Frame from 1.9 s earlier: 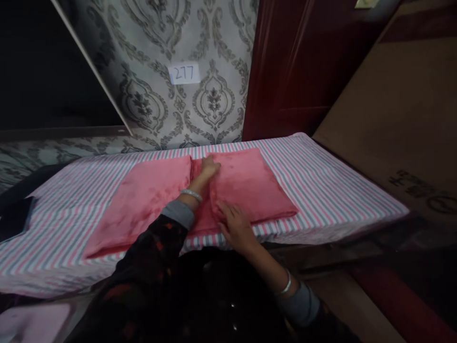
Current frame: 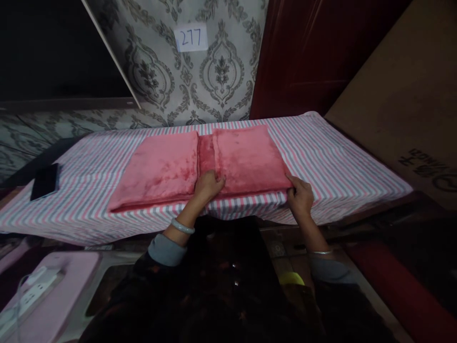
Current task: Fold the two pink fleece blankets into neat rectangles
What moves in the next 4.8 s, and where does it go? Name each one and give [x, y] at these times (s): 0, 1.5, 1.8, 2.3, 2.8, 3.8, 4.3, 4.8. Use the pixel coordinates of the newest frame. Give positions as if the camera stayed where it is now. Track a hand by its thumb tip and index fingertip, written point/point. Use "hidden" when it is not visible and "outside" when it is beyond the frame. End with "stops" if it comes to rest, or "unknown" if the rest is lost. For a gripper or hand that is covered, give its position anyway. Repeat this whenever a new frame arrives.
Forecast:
left hand: [223, 177]/[218, 181] [236, 177]/[241, 174] [236, 179]/[242, 174] [229, 182]/[237, 179] [224, 187]/[232, 181] [233, 140]/[236, 138] [237, 132]/[236, 134] [235, 132]/[233, 134]
right hand: [291, 189]/[284, 175] [289, 189]/[281, 185] [268, 191]/[258, 183] [256, 184]/[252, 182] [256, 180]/[251, 179] [254, 190]/[248, 191] stops

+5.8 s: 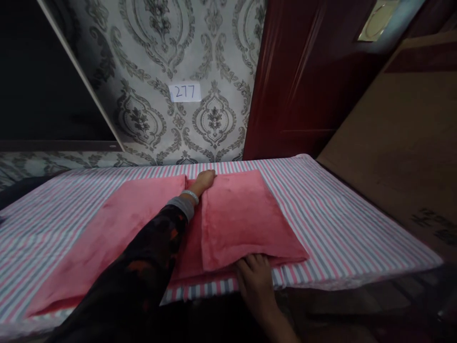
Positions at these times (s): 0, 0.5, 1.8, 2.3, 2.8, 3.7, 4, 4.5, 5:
left hand: [215, 176]/[214, 178] [245, 219]/[243, 196] [222, 190]/[216, 180] [223, 188]/[215, 182] [223, 207]/[221, 193] [188, 246]/[185, 223] [187, 245]/[185, 224] [185, 246]/[184, 224] [189, 226]/[186, 209]
right hand: [240, 264]/[231, 266] [266, 232]/[268, 211] [249, 184]/[252, 176] [251, 188]/[254, 182] [215, 249]/[215, 227] [208, 245]/[210, 224] [201, 253]/[204, 232] [196, 222]/[200, 204] [194, 225]/[200, 207]

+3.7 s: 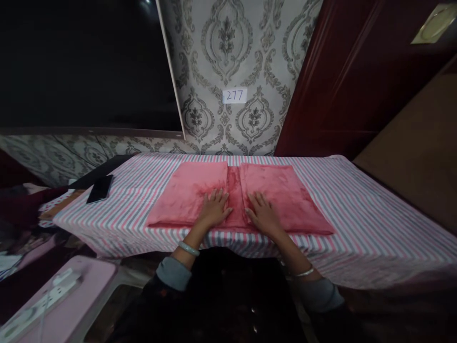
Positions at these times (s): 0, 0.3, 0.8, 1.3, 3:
left hand: [231, 208]/[228, 194] [230, 207]/[228, 194] [229, 207]/[227, 193] [231, 196]/[228, 184] [254, 225]/[255, 214]
right hand: [246, 210]/[247, 197] [241, 214]/[242, 201] [236, 194]/[239, 182] [235, 195]/[238, 184] [306, 203]/[306, 205]

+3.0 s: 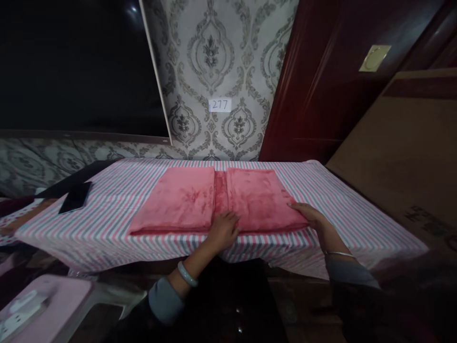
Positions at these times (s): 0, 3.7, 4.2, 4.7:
pink fleece blanket: [221, 199] [217, 209] [234, 204] [232, 201]
left hand: [239, 228]/[240, 217] [182, 179]/[179, 176] [186, 213]/[182, 214] unknown

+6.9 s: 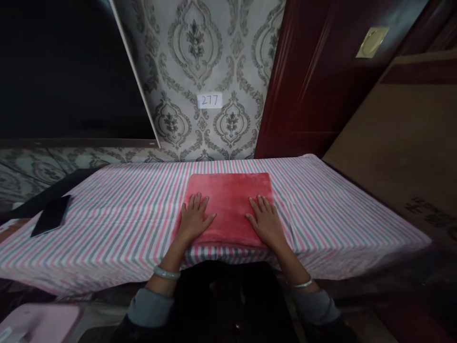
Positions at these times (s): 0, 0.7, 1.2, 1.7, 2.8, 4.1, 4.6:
left hand: [213, 213]/[207, 198] [212, 214]/[207, 198] [216, 198]/[213, 186] [216, 184]/[209, 179] [229, 183]/[225, 172] [213, 197]/[209, 184] [212, 200]/[209, 189]
right hand: [247, 213]/[250, 199] [249, 173]/[254, 167] [247, 183]/[251, 178] [247, 184]/[253, 178] [239, 179]/[239, 172] [250, 197]/[252, 186] [253, 200]/[254, 190]

